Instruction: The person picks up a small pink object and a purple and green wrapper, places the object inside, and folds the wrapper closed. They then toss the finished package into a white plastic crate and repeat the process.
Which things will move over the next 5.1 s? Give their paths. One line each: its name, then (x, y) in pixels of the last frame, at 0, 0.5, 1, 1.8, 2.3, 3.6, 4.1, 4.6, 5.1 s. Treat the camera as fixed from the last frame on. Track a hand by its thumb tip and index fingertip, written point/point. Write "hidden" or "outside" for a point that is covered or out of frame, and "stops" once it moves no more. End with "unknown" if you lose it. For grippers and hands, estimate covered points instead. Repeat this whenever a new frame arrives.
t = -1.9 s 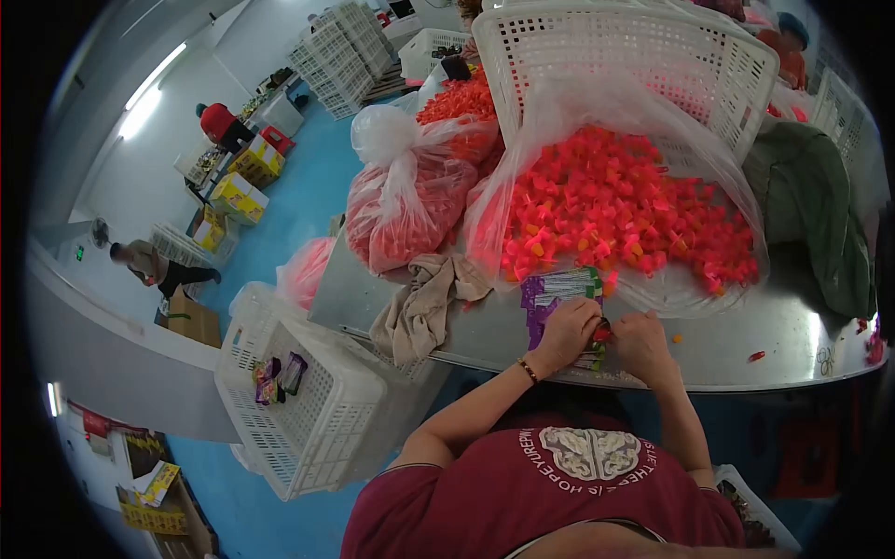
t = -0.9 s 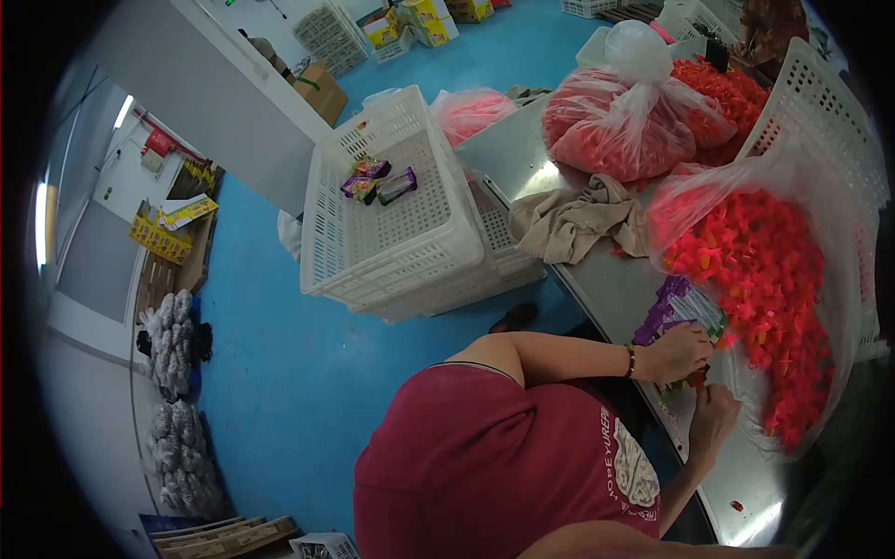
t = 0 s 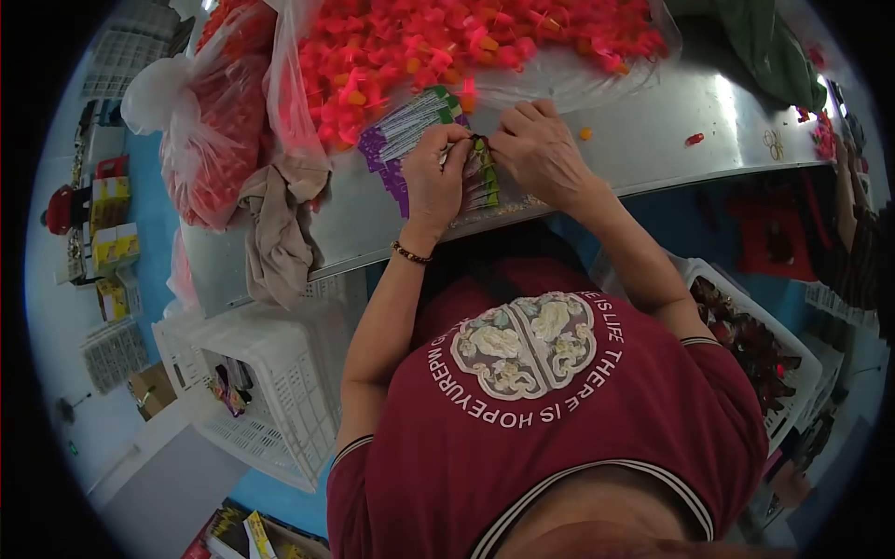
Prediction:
purple and green wrapper: (470, 165) (473, 165) (583, 231) hidden hidden hidden hidden hidden hidden
pink pacifier-shaped candy: hidden hidden hidden hidden hidden (489, 136) (512, 129) (519, 136) (485, 148)
left hand: (465, 140)/(463, 135) (463, 149)/(463, 144) (409, 148)/(409, 134) (460, 180)/(458, 160) (469, 180)/(462, 163) (472, 153)/(471, 146) (474, 152)/(472, 145) (458, 154)/(455, 150) (449, 151)/(445, 149)
right hand: (500, 149)/(502, 143) (475, 153)/(472, 145) (627, 178)/(611, 175) (772, 369)/(771, 372) (708, 311)/(709, 316) (503, 148)/(502, 121) (510, 136)/(509, 115) (536, 138)/(532, 118) (498, 157)/(498, 143)

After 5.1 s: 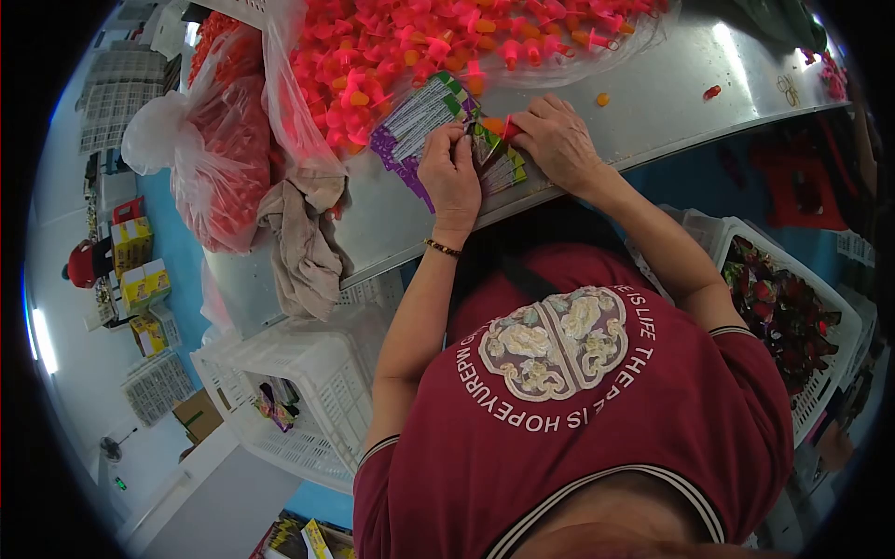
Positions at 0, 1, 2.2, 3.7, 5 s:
purple and green wrapper: (484, 154) (489, 156) (486, 151) (764, 340) hidden
left hand: (464, 137)/(460, 136) (480, 140)/(479, 134) (463, 122)/(459, 124) (481, 160)/(473, 143) (479, 162)/(472, 146)
right hand: (516, 136)/(514, 122) (511, 133)/(482, 113) (487, 121)/(481, 90) (772, 352)/(773, 355) (746, 341)/(743, 346)

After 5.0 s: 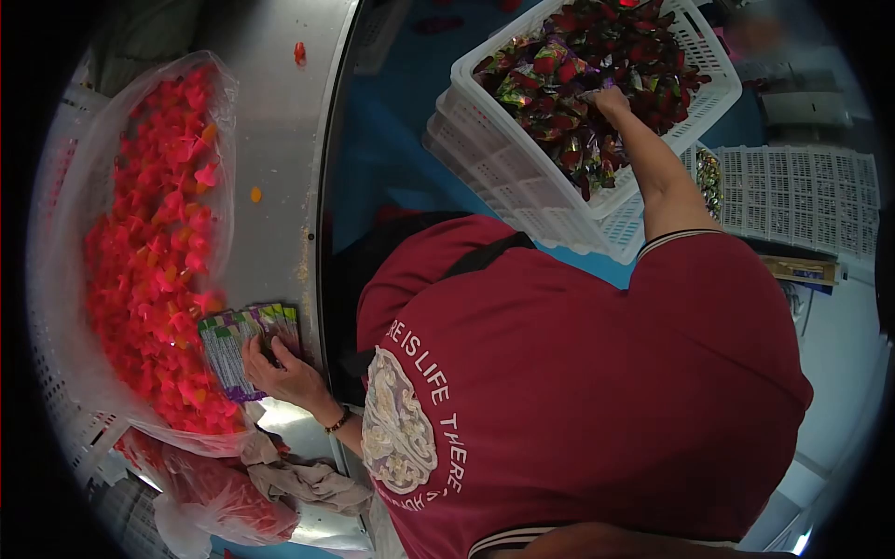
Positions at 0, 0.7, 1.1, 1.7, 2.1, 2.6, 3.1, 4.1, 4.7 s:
purple and green wrapper: hidden hidden (270, 328) (267, 318) (260, 322) (261, 328) (259, 332) (256, 340) (249, 348)
pink pacifier-shaped candy: hidden hidden (210, 200) (245, 286) (232, 295) (235, 307) (244, 317) hidden hidden
left hand: (271, 339)/(257, 338) (269, 336)/(251, 337) (263, 330)/(248, 335) (258, 324)/(249, 322) (246, 332)/(240, 332) (242, 343)/(240, 343) (244, 345)/(240, 348) (241, 351)/(238, 351) (225, 360)/(224, 360)
right hand: (605, 91)/(609, 96) (285, 151)/(269, 139) (217, 187)/(209, 184) (256, 272)/(242, 270) (245, 277)/(234, 274) (247, 291)/(238, 287) (248, 297)/(248, 297) (250, 318)/(226, 322) (234, 326)/(223, 325)

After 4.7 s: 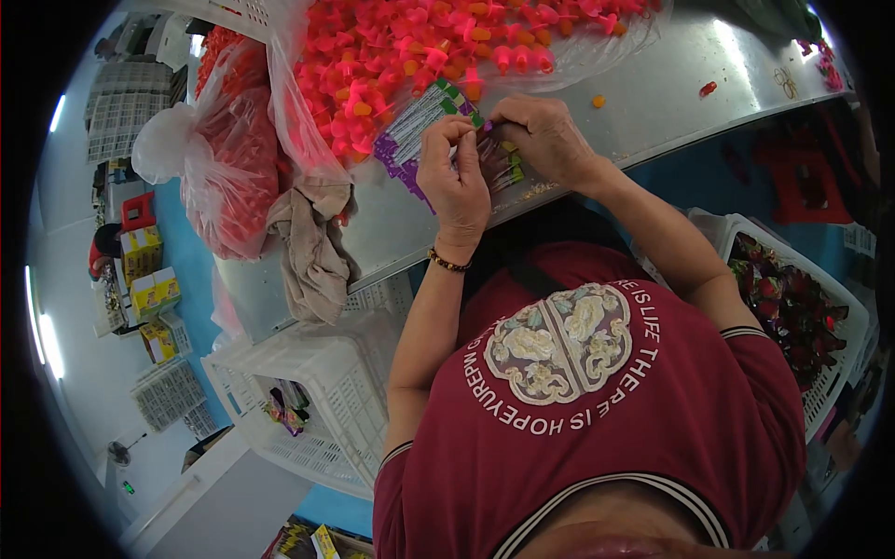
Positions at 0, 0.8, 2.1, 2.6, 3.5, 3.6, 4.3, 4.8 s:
purple and green wrapper: (488, 154) (768, 183) hidden hidden hidden hidden hidden hidden
purple and green wrapper: hidden hidden (491, 155) (481, 151) (485, 151) (485, 151) (483, 167) (645, 125)
pink pacifier-shaped candy: hidden hidden (545, 57) (485, 113) hidden hidden hidden hidden
left hand: (464, 131)/(463, 130) (470, 165)/(471, 148) (475, 150)/(473, 146) (459, 144)/(455, 137) (471, 145)/(471, 140) (471, 147)/(470, 140) (427, 146)/(425, 140) (480, 173)/(473, 153)
right hand: (499, 129)/(494, 116) (808, 231)/(808, 230) (555, 65)/(560, 58) (508, 125)/(504, 111) (505, 137)/(473, 110) (503, 134)/(479, 99) (513, 136)/(498, 126) (694, 109)/(693, 104)

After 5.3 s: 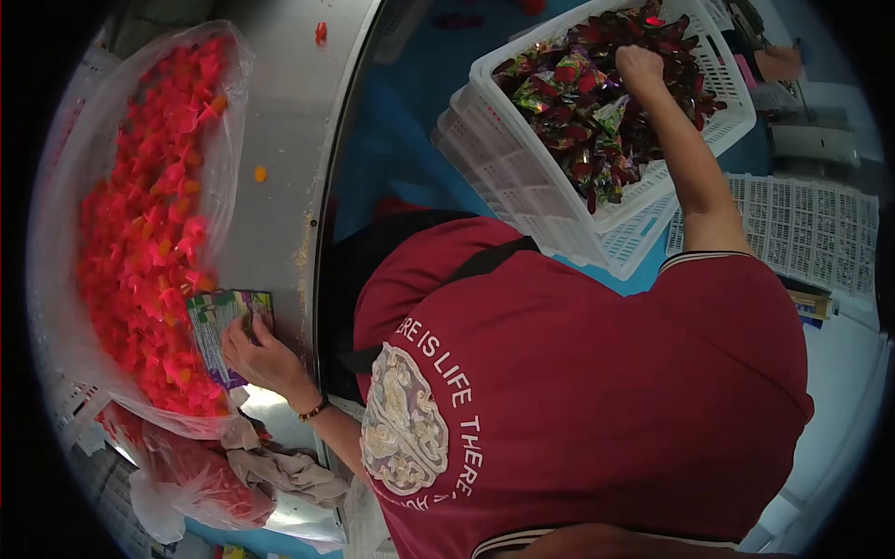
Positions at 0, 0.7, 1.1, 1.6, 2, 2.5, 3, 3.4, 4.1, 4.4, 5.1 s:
purple and green wrapper: hidden (236, 322) (236, 322) (228, 327) (233, 322) (234, 331) (239, 327) (230, 335) (262, 387) (220, 187) hidden
pink pacifier-shaped candy: hidden hidden (195, 211) (216, 296) (220, 284) (237, 295) hidden hidden hidden hidden hidden
left hand: (254, 321)/(240, 320) (245, 317)/(236, 319) (239, 313)/(233, 314) (233, 329)/(230, 330) (242, 322)/(240, 321) (238, 326)/(234, 327) (241, 324)/(236, 325) (237, 326)/(231, 326) (201, 383)/(203, 378) (247, 325)/(233, 325) (254, 317)/(241, 316)
right hand: (625, 59)/(627, 63) (217, 229)/(203, 215) (208, 199)/(205, 195) (227, 282)/(233, 276) (233, 270)/(236, 262) (248, 273)/(246, 270) (249, 281)/(251, 273) (235, 297)/(235, 292) (195, 300)/(183, 295) (225, 162)/(219, 157) (601, 68)/(600, 69)

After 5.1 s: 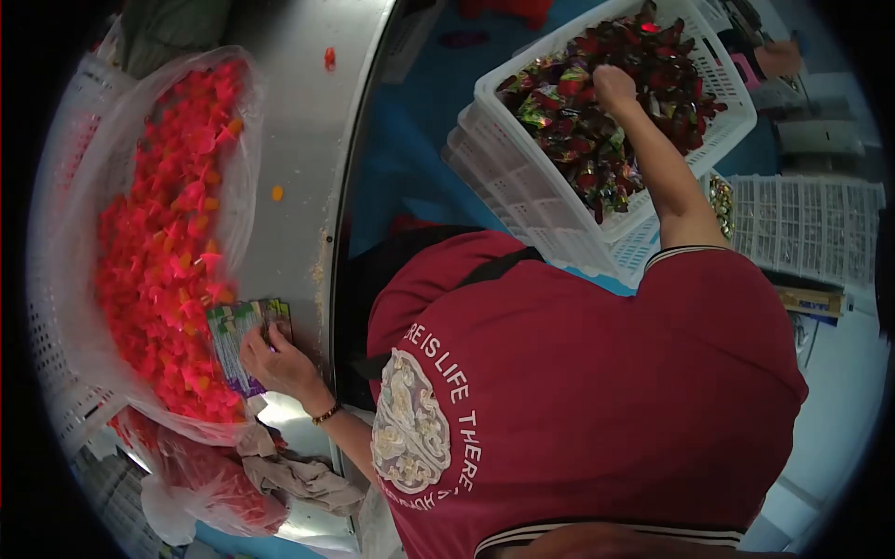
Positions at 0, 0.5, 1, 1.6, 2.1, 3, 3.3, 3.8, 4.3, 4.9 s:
purple and green wrapper: hidden (263, 321) (263, 321) (259, 325) (261, 322) (260, 329) (259, 328) (258, 328) (253, 328) (251, 347)
pink pacifier-shaped candy: hidden hidden (206, 228) (229, 260) (246, 247) (248, 305) (250, 306) (254, 306) hidden hidden
left hand: (272, 328)/(260, 326) (267, 326)/(261, 326) (260, 326)/(254, 325) (256, 329)/(253, 330) (259, 327)/(257, 329) (258, 333)/(255, 335) (256, 335)/(252, 336) (262, 332)/(254, 332) (254, 330)/(247, 328) (243, 348)/(239, 348)
right hand: (601, 79)/(600, 80) (284, 160)/(278, 153) (215, 223)/(201, 226) (219, 240)/(209, 237) (256, 227)/(244, 225) (265, 299)/(254, 288) (262, 291)/(243, 293) (254, 290)/(237, 291) (257, 303)/(238, 303) (258, 325)/(246, 321)

